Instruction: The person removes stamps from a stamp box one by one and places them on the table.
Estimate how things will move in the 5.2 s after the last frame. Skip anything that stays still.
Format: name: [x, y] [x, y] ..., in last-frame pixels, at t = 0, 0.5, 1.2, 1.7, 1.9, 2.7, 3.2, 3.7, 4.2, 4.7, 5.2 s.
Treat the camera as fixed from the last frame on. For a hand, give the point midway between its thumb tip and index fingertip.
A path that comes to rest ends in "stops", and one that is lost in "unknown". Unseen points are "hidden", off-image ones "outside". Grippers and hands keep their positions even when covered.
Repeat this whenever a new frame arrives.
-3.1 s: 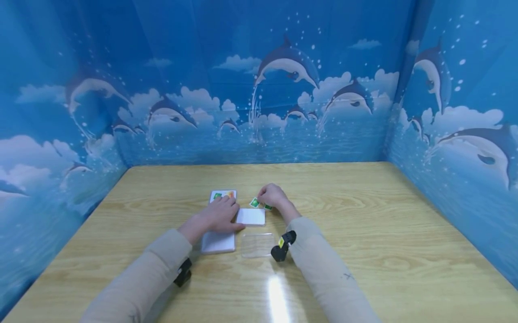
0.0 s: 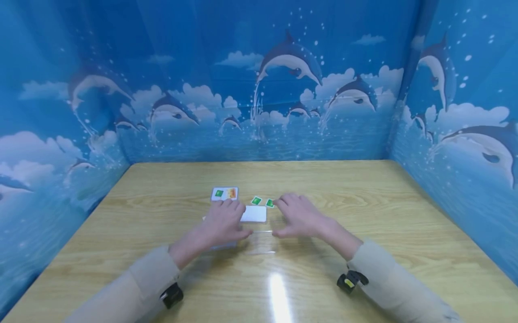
clear plastic box lid: [260, 242] [260, 242] [260, 242] [260, 242] [260, 242] [261, 228] [258, 218] [255, 211] stops
left hand: [246, 224] [251, 237] [252, 246] [254, 246] [254, 246] [253, 226] [249, 219] [246, 211] stops
right hand: [273, 218] [272, 234] [269, 240] [272, 244] [272, 243] [270, 225] [267, 216] [264, 211] [263, 211] stops

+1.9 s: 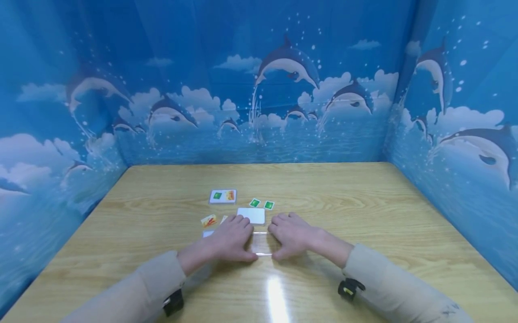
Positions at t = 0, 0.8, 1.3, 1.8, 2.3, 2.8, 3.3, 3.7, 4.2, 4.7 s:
clear plastic box lid: [259, 243] [259, 229] [256, 219] [254, 213] stops
left hand: [253, 248] [252, 227] [247, 220] [245, 213] stops
right hand: [271, 245] [268, 226] [266, 218] [263, 213] [261, 213] [260, 215] stops

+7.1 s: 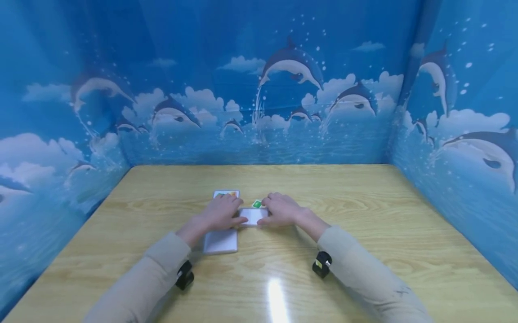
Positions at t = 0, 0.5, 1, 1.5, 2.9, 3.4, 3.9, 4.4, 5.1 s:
left hand: [244, 212] [225, 204] [217, 197] [215, 196] [219, 199] stops
right hand: [259, 215] [257, 201] [248, 194] [242, 189] [234, 196] [232, 198] stops

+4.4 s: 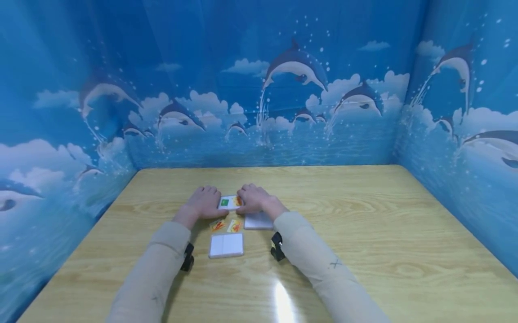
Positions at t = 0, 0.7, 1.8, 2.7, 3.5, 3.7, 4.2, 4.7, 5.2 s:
clear plastic box lid: [231, 203] [230, 202] [231, 202] [254, 189] [272, 193] stops
right hand: [235, 202] [233, 202] [234, 201] [254, 191] [276, 191] [278, 192] [278, 194] [277, 193] [273, 186]

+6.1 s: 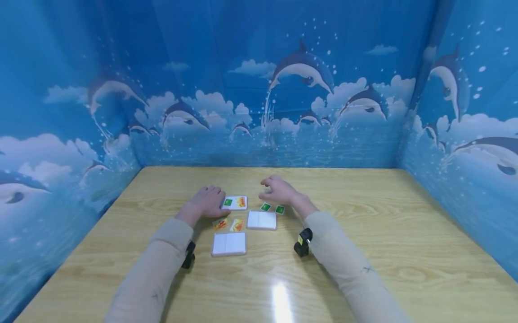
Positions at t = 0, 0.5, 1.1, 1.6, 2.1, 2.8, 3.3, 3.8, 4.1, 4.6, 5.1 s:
orange and yellow stamp: [242, 202] [242, 202] [242, 202] [241, 203] [242, 203] [242, 201] [243, 201] [243, 201] [244, 200] [247, 198] [248, 187]
right hand: [259, 190] [251, 192] [245, 191] [240, 198] [239, 200] [240, 199] [242, 199] [245, 198] [248, 198] [252, 197] [253, 187]

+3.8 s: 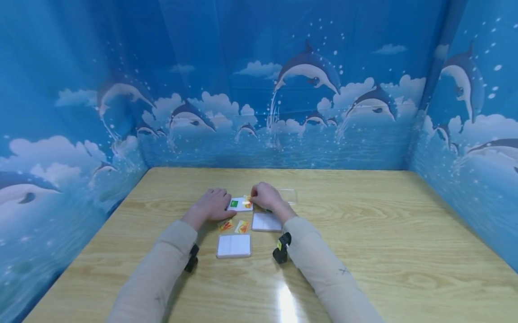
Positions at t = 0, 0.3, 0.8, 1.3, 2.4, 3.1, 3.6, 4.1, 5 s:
orange and yellow stamp: [248, 202] [249, 201] [252, 199] [253, 189] [254, 194] [253, 195] hidden hidden hidden
right hand: [250, 200] [253, 200] [257, 198] [259, 189] [261, 193] [256, 189] [245, 191] [234, 198] [233, 203]

